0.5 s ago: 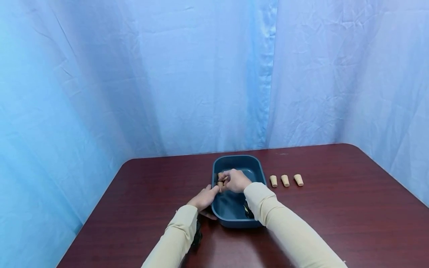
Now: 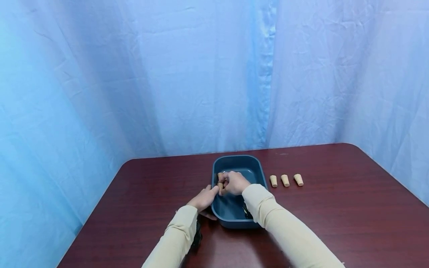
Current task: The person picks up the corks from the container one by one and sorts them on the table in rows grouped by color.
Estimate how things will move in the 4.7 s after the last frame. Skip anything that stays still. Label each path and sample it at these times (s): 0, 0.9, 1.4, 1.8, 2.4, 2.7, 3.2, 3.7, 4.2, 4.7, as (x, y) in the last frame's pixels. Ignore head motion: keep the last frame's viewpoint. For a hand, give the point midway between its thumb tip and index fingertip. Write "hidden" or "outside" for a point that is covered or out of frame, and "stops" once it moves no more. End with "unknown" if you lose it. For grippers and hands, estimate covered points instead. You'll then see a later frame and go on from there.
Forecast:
brown cork: (221, 188) (226, 178) (235, 167) (247, 162) (263, 166) (272, 175) (277, 189) (278, 194) stops
right hand: (223, 188) (228, 178) (237, 168) (249, 163) (265, 167) (273, 177) (279, 192) (280, 197) (280, 197) (280, 194)

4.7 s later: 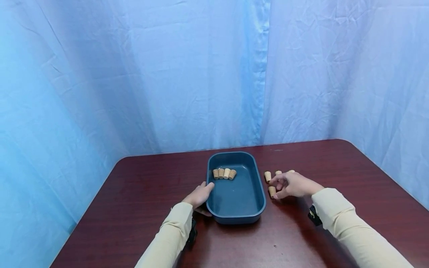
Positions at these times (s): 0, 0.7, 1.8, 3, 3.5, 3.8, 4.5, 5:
right hand: (274, 190) (267, 165) (244, 154) (233, 168) (234, 176) stops

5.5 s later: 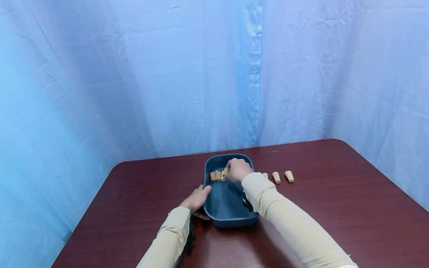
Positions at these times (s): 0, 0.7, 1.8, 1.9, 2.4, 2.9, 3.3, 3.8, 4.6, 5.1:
brown cork: (227, 172) (232, 166) (248, 164) (250, 163) (264, 172) (277, 180) (282, 187) (282, 191) stops
right hand: (229, 175) (234, 168) (250, 165) (253, 165) (266, 174) (279, 183) (285, 190) (285, 193) (284, 193) (281, 183)

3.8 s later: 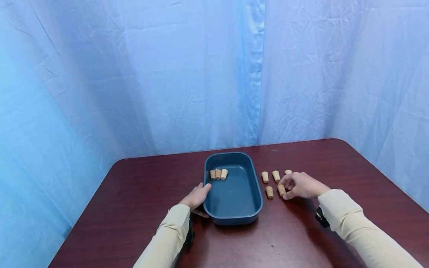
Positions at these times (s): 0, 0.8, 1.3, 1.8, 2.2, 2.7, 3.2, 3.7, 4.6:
right hand: (284, 192) (284, 193) (281, 182) (276, 171) (273, 169) (263, 166) (255, 166) (242, 166) (226, 166)

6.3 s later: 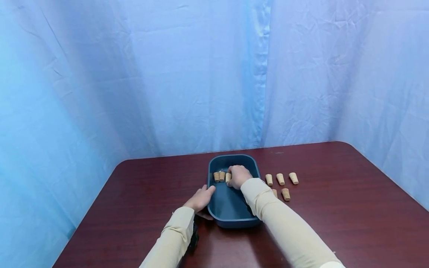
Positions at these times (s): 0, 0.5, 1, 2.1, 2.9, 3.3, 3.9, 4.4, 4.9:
light beige cork: (229, 178) (228, 178) (231, 167) (269, 163) (296, 170) (304, 174) (305, 176) stops
right hand: (230, 179) (229, 178) (233, 169) (272, 164) (299, 170) (306, 175) stops

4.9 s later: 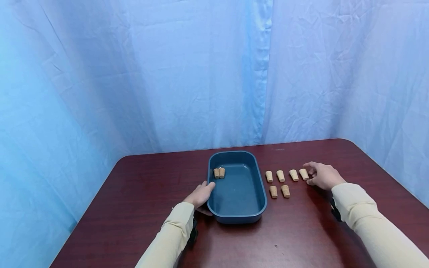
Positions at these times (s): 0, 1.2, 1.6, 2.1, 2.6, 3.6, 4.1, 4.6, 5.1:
right hand: (308, 174) (283, 158) (269, 156) (251, 158) (237, 158) (226, 170) (225, 174) stops

